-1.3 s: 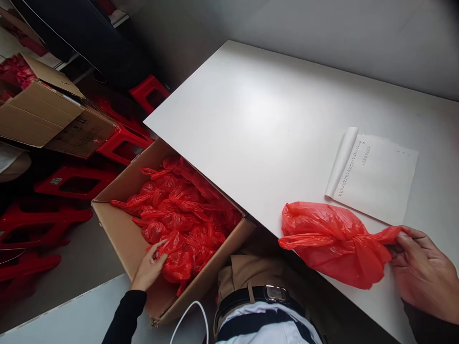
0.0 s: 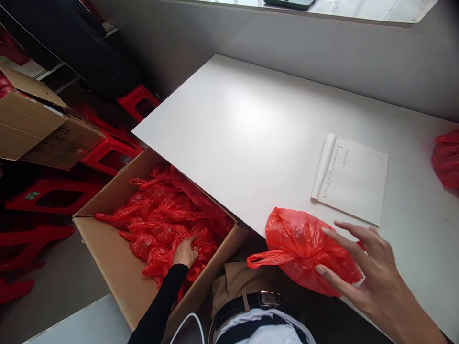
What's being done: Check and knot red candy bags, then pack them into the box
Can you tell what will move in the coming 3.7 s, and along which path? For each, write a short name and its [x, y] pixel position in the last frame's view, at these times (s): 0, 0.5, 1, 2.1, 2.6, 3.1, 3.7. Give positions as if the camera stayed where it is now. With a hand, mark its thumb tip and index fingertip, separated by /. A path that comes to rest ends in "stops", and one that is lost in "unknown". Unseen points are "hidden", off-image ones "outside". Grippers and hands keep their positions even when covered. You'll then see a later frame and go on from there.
red plastic candy bag: [310, 251] [300, 250] [188, 250] hidden hidden hidden hidden
red plastic candy bag: [448, 162] [448, 162] [448, 162] [448, 162] outside [339, 229] [310, 238]
left hand: [201, 243]/[198, 237] [193, 241]/[189, 234] [178, 260]/[175, 253] unknown
right hand: [328, 264]/[328, 235] [319, 259]/[311, 255] [197, 267]/[194, 249] outside outside [458, 221]/[432, 209] [384, 255]/[375, 252]

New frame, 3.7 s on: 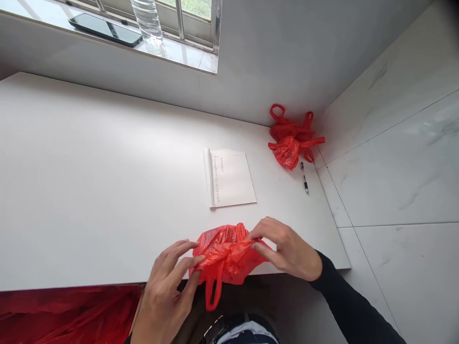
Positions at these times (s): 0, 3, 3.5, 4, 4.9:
red plastic candy bag: [227, 255] [205, 261] [202, 262] stops
left hand: [194, 267]/[202, 261] [140, 294]/[132, 273] [132, 287]/[141, 275] [139, 290]/[138, 275] [135, 294]/[143, 274]
right hand: [255, 243]/[251, 245] [234, 247]/[226, 244] [237, 251]/[226, 254] [237, 248]/[233, 252] [224, 267]/[207, 261]

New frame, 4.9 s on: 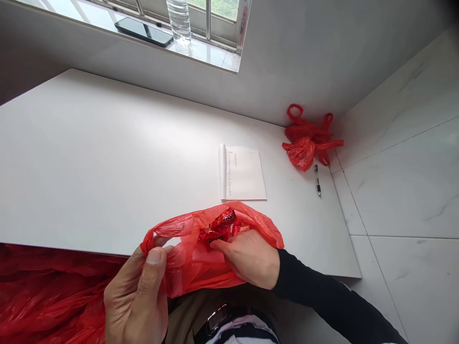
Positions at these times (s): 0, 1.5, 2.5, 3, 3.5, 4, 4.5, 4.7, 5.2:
red plastic candy bag: [209, 247] [243, 262] [222, 265] [228, 251] [226, 253] [222, 254] [228, 250] [227, 249] [235, 242]
left hand: [161, 254]/[166, 242] [189, 259]/[198, 225] [228, 236]/[229, 219] [215, 217]/[219, 198] [220, 225]/[228, 212] [217, 232]/[221, 211] [216, 216]/[230, 204] [219, 214]/[233, 203] [213, 206]/[221, 218]

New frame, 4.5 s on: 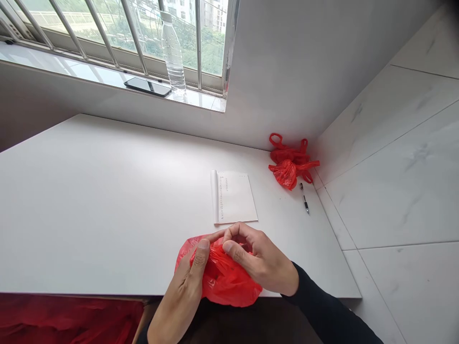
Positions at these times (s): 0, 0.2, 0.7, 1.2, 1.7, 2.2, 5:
red plastic candy bag: [221, 273] [220, 273] [227, 265] [228, 264] [230, 266] [224, 263] hidden
left hand: [209, 240]/[223, 228] [212, 238]/[225, 227] [207, 231]/[216, 243] [225, 232]/[226, 225] [226, 230]/[232, 235] [210, 227]/[228, 223] [145, 288]/[141, 279]
right hand: [223, 247]/[222, 249] [217, 253]/[217, 254] [225, 240]/[234, 233] [223, 249]/[224, 237] [223, 246]/[229, 239] [237, 231]/[232, 231] [253, 233]/[250, 229]

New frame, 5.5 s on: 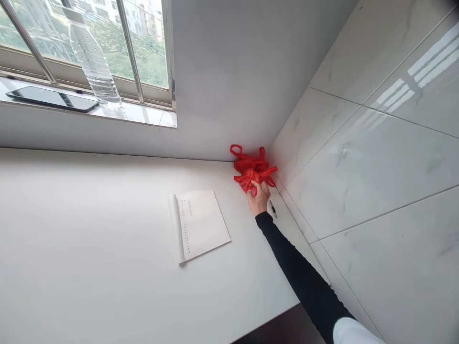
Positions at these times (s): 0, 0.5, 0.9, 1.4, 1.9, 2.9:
red plastic candy bag: [249, 182] [212, 262] [197, 319] [190, 312] [176, 329] [183, 338]
right hand: [248, 186]/[251, 181] [242, 236]/[236, 235] [219, 299]/[217, 292] [222, 279]/[223, 280] [240, 263]/[241, 272] [260, 288]/[265, 288]

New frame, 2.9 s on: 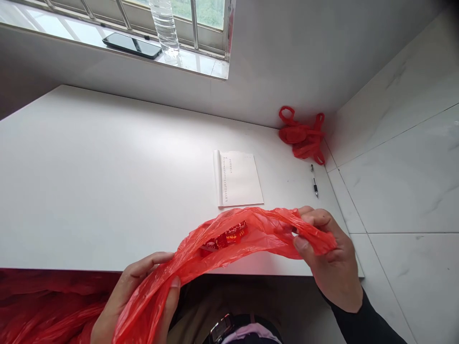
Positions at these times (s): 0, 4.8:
red plastic candy bag: [226, 244] [229, 263]
right hand: [293, 238]/[300, 238] [299, 243]/[285, 235]

